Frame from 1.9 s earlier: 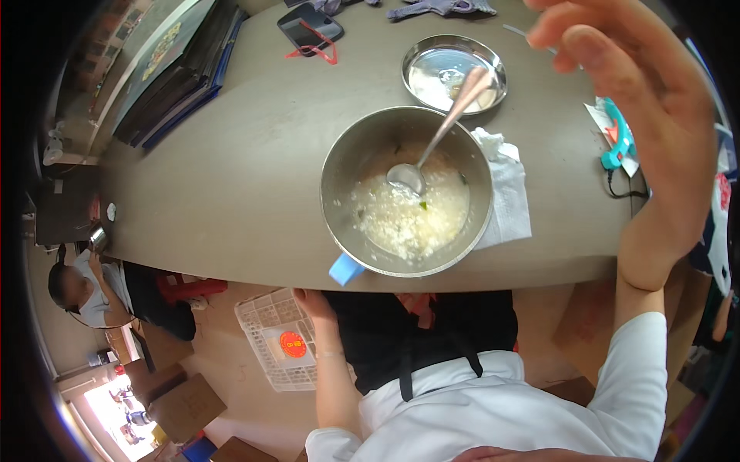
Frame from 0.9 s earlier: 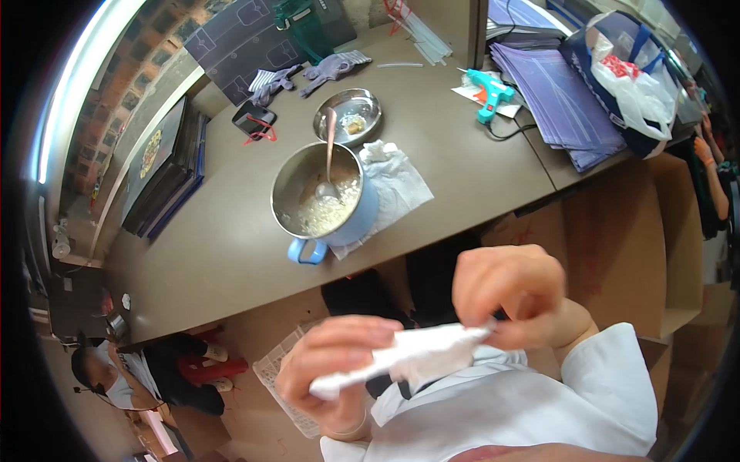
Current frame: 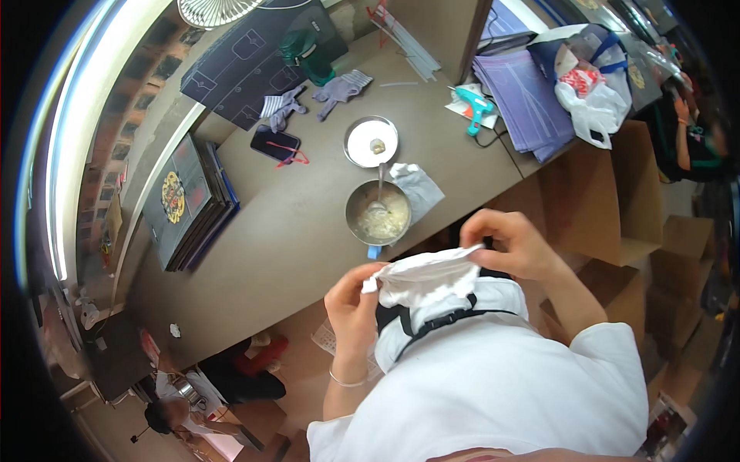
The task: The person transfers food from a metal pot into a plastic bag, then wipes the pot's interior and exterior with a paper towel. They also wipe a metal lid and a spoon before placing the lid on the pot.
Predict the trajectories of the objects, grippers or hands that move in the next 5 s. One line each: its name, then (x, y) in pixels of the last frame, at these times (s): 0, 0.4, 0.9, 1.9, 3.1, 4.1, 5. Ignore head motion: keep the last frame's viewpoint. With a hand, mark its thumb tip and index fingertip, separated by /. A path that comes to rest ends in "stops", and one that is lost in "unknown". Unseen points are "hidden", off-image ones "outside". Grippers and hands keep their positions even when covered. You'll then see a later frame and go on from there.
blue metal pot with handle: (378, 214) (378, 214) (374, 213) (359, 234) (369, 218) (376, 213) (376, 213)
metal spoon: (379, 191) (379, 191) (379, 191) (395, 228) (375, 201) (394, 204) (389, 210)
crumpled white paper towel: (425, 278) (446, 218) (432, 204) (414, 181) stops
left hand: (376, 279)/(382, 266) (355, 256)/(348, 249) (364, 241)/(374, 254) (355, 267)/(343, 284) (355, 253)/(341, 270) (360, 238)/(357, 254) (463, 307)/(456, 316)
right hand: (474, 258)/(467, 243) (470, 210)/(463, 206) (424, 202)/(418, 198) (414, 235)/(416, 218) (405, 201)/(388, 193) (427, 212)/(406, 194) (411, 121)/(390, 122)

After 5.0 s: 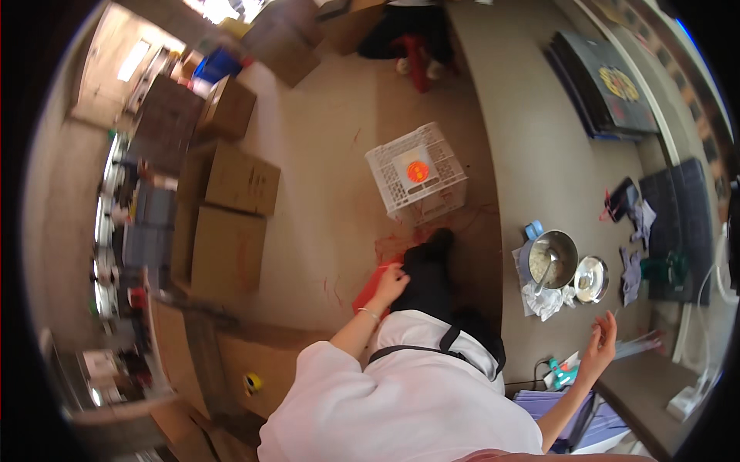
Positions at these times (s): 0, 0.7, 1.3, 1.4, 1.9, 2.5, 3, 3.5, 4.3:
left hand: (408, 279)/(402, 269) (310, 296)/(315, 298) (248, 190)/(249, 190) (241, 222)/(244, 227) (202, 179)/(200, 184) (224, 83)/(223, 88) (216, 72)/(216, 73) (211, 59)/(210, 59) (203, 74)/(204, 74)
right hand: (598, 328)/(606, 312) (453, 248)/(456, 244) (394, 113)/(398, 113) (330, 102)/(335, 102) (288, 85)/(291, 87) (254, 65)/(261, 63) (230, 45)/(234, 44) (224, 41)/(227, 39) (228, 67)/(229, 67)

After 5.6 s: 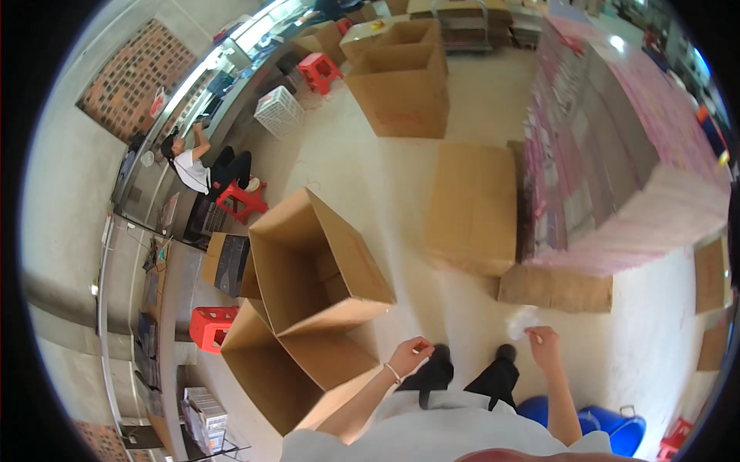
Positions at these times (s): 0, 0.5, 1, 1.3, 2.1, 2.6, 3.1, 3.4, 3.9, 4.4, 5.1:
clear plastic bag: (523, 322) (339, 199) (291, 145) (299, 116) (295, 77) (281, 69) (269, 59) (255, 61) (250, 76) stops
left hand: (435, 348)/(433, 347) (330, 190)/(334, 193) (280, 130)/(285, 133) (278, 111)/(281, 114) (277, 77)/(278, 78) (271, 71)/(273, 72) (258, 61)/(260, 62) (247, 64)/(248, 64) (242, 77)/(242, 79) (242, 85)/(241, 87) (247, 82)/(249, 83)
right hand: (533, 334)/(529, 333) (341, 195)/(332, 197) (292, 120)/(299, 120) (298, 94)/(302, 95) (300, 63)/(301, 64) (281, 54)/(281, 56) (270, 48)/(269, 49) (257, 51)/(257, 52) (253, 67)/(253, 67) (247, 66)/(246, 67) (247, 73)/(248, 74)

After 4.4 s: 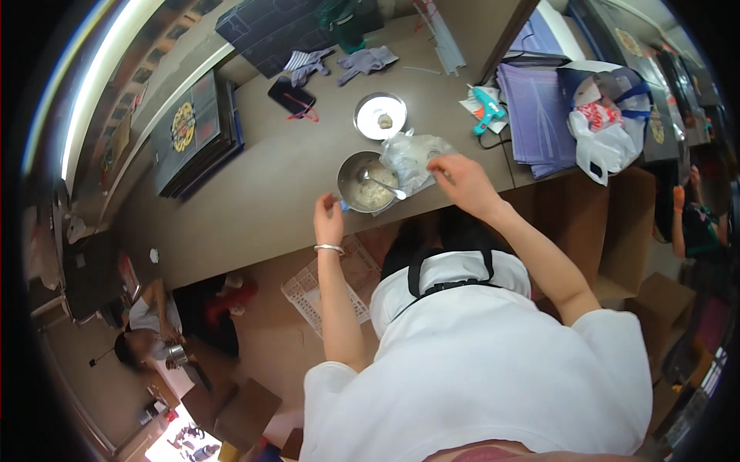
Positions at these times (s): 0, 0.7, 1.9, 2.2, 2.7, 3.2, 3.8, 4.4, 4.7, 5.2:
blue metal pot with handle: (369, 181) (374, 189) (407, 183) (408, 177) (404, 167) (411, 148) (423, 130) (429, 127) (427, 130) (420, 138)
metal spoon: (383, 185) (380, 192) (449, 138) (441, 159) (448, 154) (449, 158) (461, 141) (470, 152) (463, 143) (445, 153)
left hand: (340, 200)/(333, 192) (360, 218)/(363, 223) (395, 192)/(381, 207) (391, 188)/(376, 206) (401, 170)/(386, 179) (414, 153)/(395, 156) (431, 145)/(415, 153) (430, 144)/(415, 151) (428, 145)/(412, 152) (412, 154)/(396, 160)
right hand: (439, 177)/(433, 170) (399, 201)/(400, 196) (463, 152)/(457, 148) (458, 164)/(449, 162) (467, 162)/(456, 159) (470, 160)/(463, 155) (477, 152)/(475, 150) (489, 154)/(483, 151) (483, 148)/(477, 145) (464, 159)/(459, 154)

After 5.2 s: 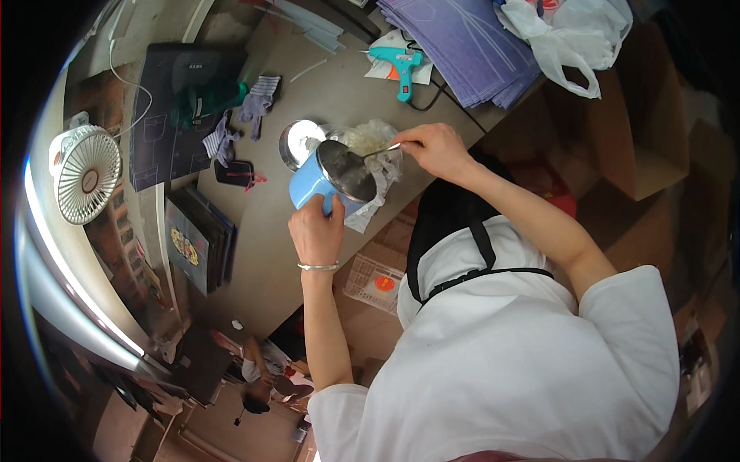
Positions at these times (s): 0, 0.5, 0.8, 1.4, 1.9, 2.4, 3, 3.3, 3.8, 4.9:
blue metal pot with handle: (332, 179) (333, 172) (331, 175) (329, 186) (315, 221) (310, 232) (299, 242) stops
metal spoon: (379, 151) (390, 144) (389, 143) (389, 153) (331, 218) (297, 238) (297, 238) (297, 238) (297, 238) (382, 214)
left hand: (337, 197)/(326, 214) (345, 192)/(333, 210) (339, 201)/(328, 220) (336, 214)/(327, 231) (318, 259)/(326, 256) (327, 257)/(328, 249) (341, 140)/(321, 143) (333, 158)/(325, 160) (338, 244)/(334, 238) (283, 168)/(278, 169)
right hand: (400, 150)/(393, 145) (412, 142)/(405, 138) (413, 137)/(409, 132) (407, 148)/(401, 144) (360, 207)/(349, 203) (403, 193)/(383, 184) (409, 157)/(405, 150) (416, 157)/(406, 149) (323, 217)/(306, 216) (415, 220)/(417, 213)

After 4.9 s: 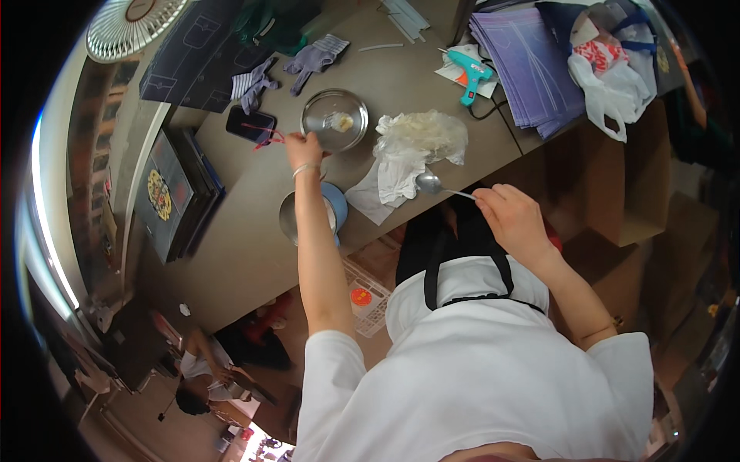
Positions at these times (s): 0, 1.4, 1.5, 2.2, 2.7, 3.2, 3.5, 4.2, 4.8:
metal spoon: (446, 189) (425, 154) (425, 155) (420, 161) (400, 205) (345, 241) (360, 241) (403, 192) (379, 188)
round steel lid: (334, 121) (399, 145) (398, 147) (397, 149) (364, 179) (319, 238) (339, 230) (383, 194) (382, 191)
crumpled white paper towel: (399, 172) (399, 172) (399, 172) (399, 172) (399, 172) (404, 167) (403, 166) (450, 203) (444, 184)
left hand: (313, 132)/(304, 133) (404, 174)/(378, 165) (404, 175)/(378, 166) (407, 179)/(381, 171) (370, 213)/(346, 204) (324, 269)/(314, 252) (327, 263)/(328, 247) (378, 203)/(356, 198) (386, 203)/(373, 198)
right hand: (479, 202)/(481, 196) (441, 172)/(444, 176) (443, 171)/(446, 175) (448, 177)/(450, 177) (432, 200)/(428, 190) (420, 189)/(417, 173) (415, 174)/(417, 164) (458, 208)/(460, 200) (450, 198)/(452, 184)

